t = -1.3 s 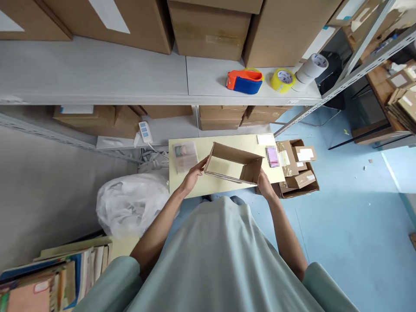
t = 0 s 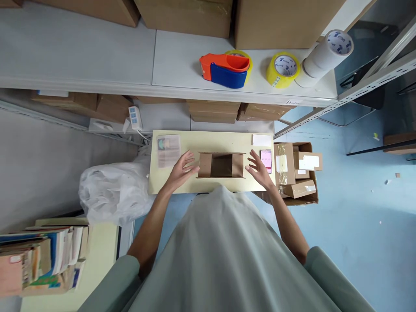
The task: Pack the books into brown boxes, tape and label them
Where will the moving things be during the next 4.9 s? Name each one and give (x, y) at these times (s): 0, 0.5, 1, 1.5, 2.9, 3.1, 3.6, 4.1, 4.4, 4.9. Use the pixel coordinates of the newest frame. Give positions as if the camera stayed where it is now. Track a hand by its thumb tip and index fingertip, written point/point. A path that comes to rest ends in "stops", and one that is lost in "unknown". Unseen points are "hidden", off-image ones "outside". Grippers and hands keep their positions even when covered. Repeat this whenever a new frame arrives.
orange and blue tape dispenser: (226, 69) (226, 69) (226, 69) (226, 69) (226, 69) (223, 68) (216, 97) (198, 144) (194, 155) (194, 174)
left hand: (199, 168)/(192, 150) (207, 171)/(206, 153) (204, 164)/(201, 157) (202, 163)/(201, 158) (174, 95)/(177, 89) (167, 88)/(173, 82) (147, 124)/(154, 115) (132, 150)/(138, 137) (140, 155)/(149, 157) (174, 166)/(182, 171)
right hand: (244, 166)/(249, 148) (234, 169)/(238, 152) (237, 165)/(235, 163) (236, 163)/(236, 159) (219, 91)/(228, 70) (216, 76)/(231, 60) (204, 113)/(221, 94) (190, 160)/(200, 141) (189, 171)/(195, 148) (184, 177)/(207, 175)

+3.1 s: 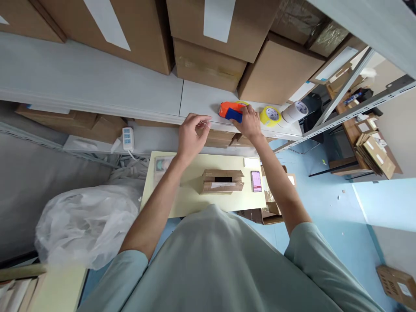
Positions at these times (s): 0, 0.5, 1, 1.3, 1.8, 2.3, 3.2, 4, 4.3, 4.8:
orange and blue tape dispenser: (234, 111) (231, 129) (225, 162) (220, 171) (216, 188) (224, 176) (217, 176) (216, 183) (219, 182) (244, 179)
left hand: (208, 123)/(211, 119) (193, 146)/(196, 139) (186, 164)/(191, 155) (187, 169)/(190, 171) (199, 181)/(201, 186) (192, 179)/(195, 184) (205, 185)/(203, 178) (214, 189)/(219, 176) (213, 186)/(215, 178) (212, 188)/(213, 178)
right hand: (229, 116)/(239, 107) (224, 140)/(234, 128) (219, 174)/(227, 160) (216, 184)/(221, 165) (209, 190)/(228, 188) (213, 178)/(238, 179) (207, 177)/(230, 178) (207, 186)/(230, 185) (209, 185)/(233, 184) (235, 181)/(253, 182)

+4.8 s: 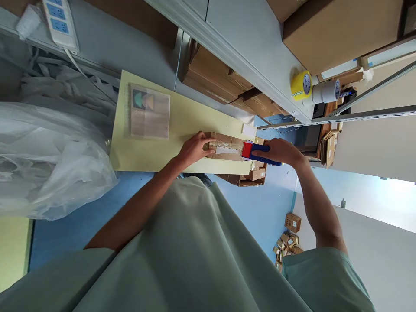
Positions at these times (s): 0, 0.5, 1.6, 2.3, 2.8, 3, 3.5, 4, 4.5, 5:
brown cardboard box with white labels: (225, 146) (227, 150) (222, 148) (218, 150) (217, 150) (218, 150) (223, 151) (219, 149) stops
orange and blue tape dispenser: (258, 153) (244, 152) (232, 151) (230, 152) (230, 151) (230, 151) (242, 158) stops
left hand: (212, 151)/(215, 141) (207, 151)/(210, 142) (204, 139)/(202, 140) (202, 147)/(199, 148) (202, 150)/(197, 148) (205, 145)/(201, 151) (211, 144)/(206, 149) (203, 143)/(198, 146) (202, 143)/(196, 144) (200, 143)/(194, 144)
right hand: (251, 152)/(266, 158) (243, 153)/(252, 153) (236, 151)/(239, 152) (232, 151)/(237, 153) (232, 151)/(239, 154) (232, 151)/(238, 154) (244, 158)/(250, 163) (246, 158)/(252, 163) (247, 161)/(255, 165) (246, 161)/(250, 163)

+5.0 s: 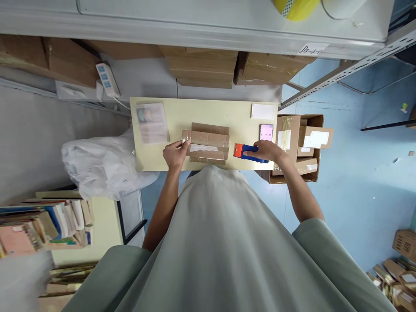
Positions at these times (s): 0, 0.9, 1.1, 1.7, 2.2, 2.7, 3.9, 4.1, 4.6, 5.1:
brown cardboard box with white labels: (209, 144) (210, 144) (208, 143) (201, 148) (201, 148) (201, 148) (203, 147) (202, 146) (199, 122) (204, 132)
orange and blue tape dispenser: (248, 153) (239, 150) (241, 147) (241, 78) outside outside stops
left hand: (187, 141)/(185, 143) (188, 141)/(187, 146) (187, 145)/(186, 152) (171, 88)/(173, 71) outside (179, 140)/(176, 131) (185, 150)/(190, 152) (188, 146)/(188, 153) (179, 147)/(182, 141) (178, 144)/(182, 136)
right hand: (245, 154)/(255, 156) (237, 151)/(245, 152) (233, 148)/(241, 148) (239, 92)/(255, 84) outside (230, 134)/(238, 122) (226, 143)/(228, 139) (225, 141)/(225, 141) (229, 146)/(227, 140) (227, 138)/(229, 137)

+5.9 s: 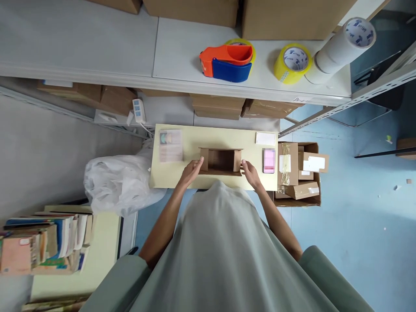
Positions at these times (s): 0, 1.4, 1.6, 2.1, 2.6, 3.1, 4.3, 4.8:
brown cardboard box with white labels: (221, 161) (217, 159) (214, 155) (216, 155) (216, 155) (216, 157) (216, 157) (216, 153)
book in translucent wrapping: (170, 145) (170, 145) (170, 145) (168, 145) (171, 139) (179, 127) (221, 158) (214, 151)
left hand: (203, 158)/(202, 162) (204, 164)/(200, 160) (185, 157)/(183, 154) (171, 144)/(159, 148) unknown
right hand: (242, 160)/(238, 162) (234, 163)/(234, 160) (236, 162)/(239, 160) (235, 171)/(244, 168) (235, 166)/(242, 160) (228, 172)/(239, 153) (231, 171)/(240, 151) (223, 175)/(230, 153)

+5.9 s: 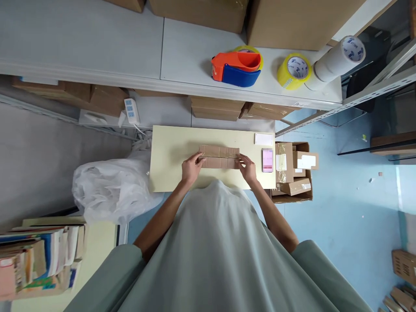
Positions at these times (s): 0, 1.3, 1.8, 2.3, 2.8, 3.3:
orange and blue tape dispenser: (237, 67) (237, 67) (235, 68) (213, 142) (193, 160) (191, 166)
left hand: (204, 159)/(204, 154) (186, 118)/(195, 100) (171, 111)/(183, 108) (154, 150)/(157, 132) (159, 159)/(167, 159) (164, 158)/(174, 161)
right hand: (237, 160)/(234, 156) (246, 109)/(250, 97) (229, 82)/(245, 67) (211, 157)/(218, 141) (194, 178)/(198, 153) (186, 178)/(204, 161)

